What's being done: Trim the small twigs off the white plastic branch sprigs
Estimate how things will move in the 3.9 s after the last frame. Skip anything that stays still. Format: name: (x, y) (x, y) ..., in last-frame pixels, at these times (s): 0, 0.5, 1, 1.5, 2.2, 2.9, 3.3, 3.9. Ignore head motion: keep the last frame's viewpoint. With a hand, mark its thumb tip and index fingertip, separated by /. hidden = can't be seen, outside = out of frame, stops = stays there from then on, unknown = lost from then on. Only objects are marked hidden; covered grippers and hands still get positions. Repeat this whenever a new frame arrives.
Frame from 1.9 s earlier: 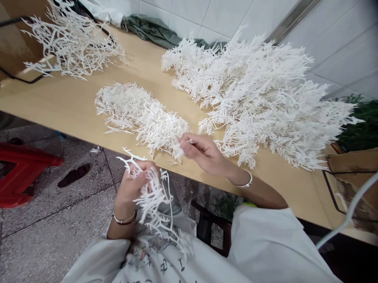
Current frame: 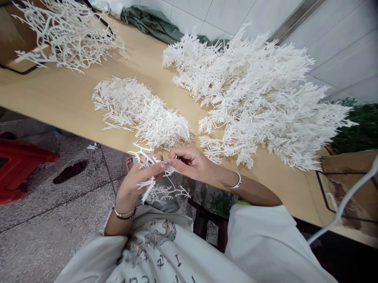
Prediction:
white plastic branch sprig: (156, 175) (155, 195) (154, 173) (155, 171) (152, 177) (154, 161) (152, 171) (170, 189)
left hand: (168, 161)/(155, 173) (101, 174)/(114, 182) (152, 157)/(159, 162) (163, 152)/(162, 158) (161, 161)/(162, 178) (163, 154)/(162, 152) (163, 162)/(161, 166) (163, 169)/(150, 178)
right hand: (168, 163)/(175, 169) (200, 137)/(205, 150) (184, 125)/(180, 125) (168, 164)/(174, 151) (183, 125)/(196, 135) (183, 137)/(180, 145) (166, 159)/(171, 173) (175, 165)/(188, 178)

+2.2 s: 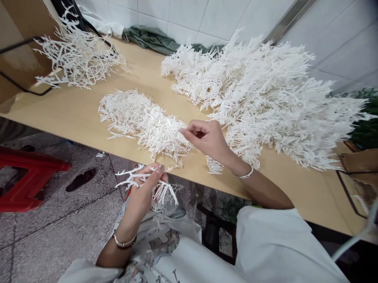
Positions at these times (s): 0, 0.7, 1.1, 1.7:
white plastic branch sprig: (152, 183) (153, 167) (152, 177) (169, 194)
left hand: (160, 167)/(162, 183) (162, 160)/(162, 158) (163, 167)/(162, 172) (162, 174)/(151, 183)
right hand: (180, 131)/(193, 139) (179, 143)/(178, 151) (163, 165)/(170, 178) (171, 171)/(185, 183)

